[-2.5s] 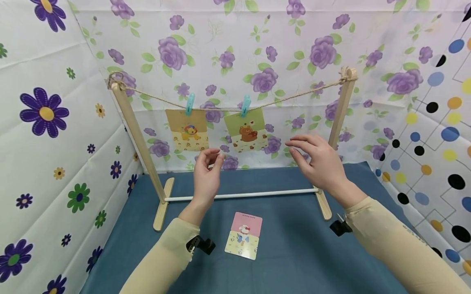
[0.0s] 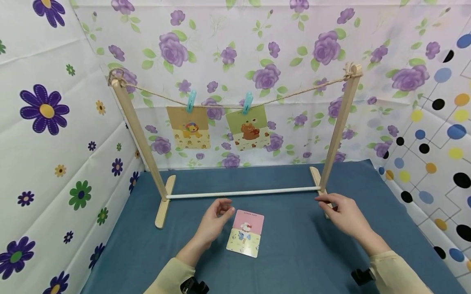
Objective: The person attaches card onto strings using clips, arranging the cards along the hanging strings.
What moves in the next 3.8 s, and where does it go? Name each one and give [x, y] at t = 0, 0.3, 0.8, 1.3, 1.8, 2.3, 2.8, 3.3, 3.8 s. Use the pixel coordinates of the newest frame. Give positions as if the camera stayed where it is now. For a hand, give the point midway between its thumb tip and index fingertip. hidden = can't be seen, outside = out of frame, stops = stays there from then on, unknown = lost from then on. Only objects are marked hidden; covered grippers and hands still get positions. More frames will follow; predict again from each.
left hand: [231, 203] [232, 211] [235, 221] [241, 216] [248, 216] [247, 219] stops
right hand: [312, 199] [319, 205] [337, 209] [340, 213] [338, 217] stops

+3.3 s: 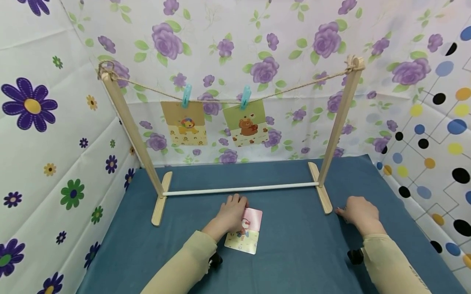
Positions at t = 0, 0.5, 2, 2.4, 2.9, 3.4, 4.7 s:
pink and yellow cartoon card: [244, 229] [244, 230] [244, 228] [247, 227] [250, 225] [253, 220] [252, 218]
left hand: [244, 218] [243, 217] [242, 210] [242, 207] [239, 205] [241, 208] [241, 210]

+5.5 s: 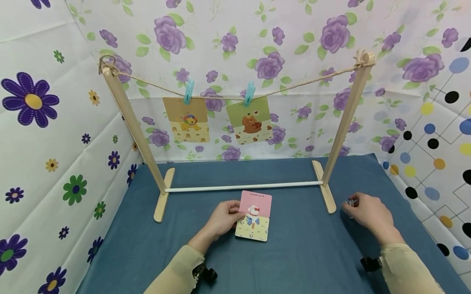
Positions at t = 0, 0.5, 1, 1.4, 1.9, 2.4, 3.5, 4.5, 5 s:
pink and yellow cartoon card: [253, 216] [255, 216] [254, 217] [256, 217] [255, 216] [257, 213] [260, 208] [266, 197] [272, 191]
grey clothespin: [351, 203] [353, 202] [350, 202] [349, 202] [350, 198] [352, 195] [355, 185] [363, 168] [369, 155]
left hand: [243, 208] [244, 208] [244, 209] [245, 209] [244, 209] [246, 208] [249, 204] [255, 192] [259, 187]
right hand: [341, 202] [341, 202] [340, 200] [344, 201] [344, 198] [346, 193] [350, 184] [363, 167] [374, 154]

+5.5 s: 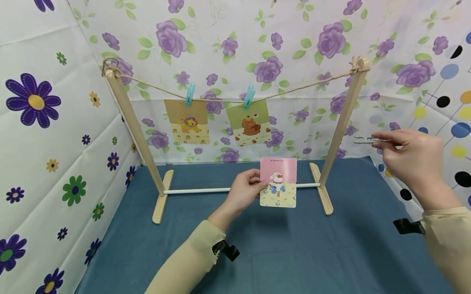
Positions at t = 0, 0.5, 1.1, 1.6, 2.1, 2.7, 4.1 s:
pink and yellow cartoon card: [278, 182] [287, 168] [293, 150] [300, 138] [305, 131] [307, 127] [309, 124]
grey clothespin: [367, 140] [363, 124] [360, 105] [354, 94] [346, 81] [336, 78] [331, 82]
left hand: [265, 179] [274, 164] [279, 148] [285, 137] [290, 130] [293, 125] [294, 123]
right hand: [374, 136] [369, 119] [370, 98] [361, 86] [351, 74] [340, 72] [335, 74]

